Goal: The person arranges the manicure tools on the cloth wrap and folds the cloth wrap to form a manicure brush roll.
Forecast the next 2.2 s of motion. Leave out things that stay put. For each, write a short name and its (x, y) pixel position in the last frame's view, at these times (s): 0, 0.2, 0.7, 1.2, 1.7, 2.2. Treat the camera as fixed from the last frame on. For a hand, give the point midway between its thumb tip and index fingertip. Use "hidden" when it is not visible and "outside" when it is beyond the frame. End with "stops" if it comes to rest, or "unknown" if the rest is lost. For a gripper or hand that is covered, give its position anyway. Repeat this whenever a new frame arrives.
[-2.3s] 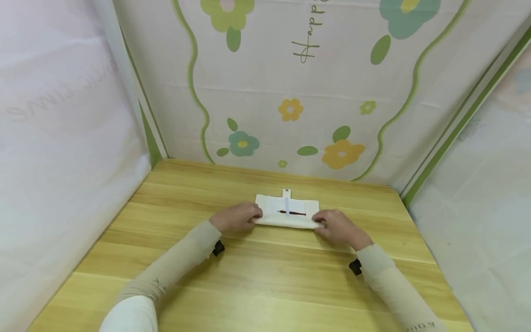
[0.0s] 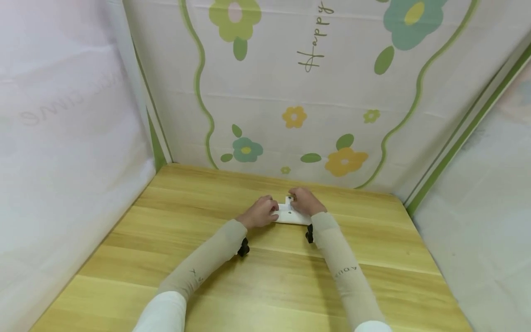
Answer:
right hand: (290, 200) (290, 202) (291, 203) (290, 210) (289, 214) (288, 216)

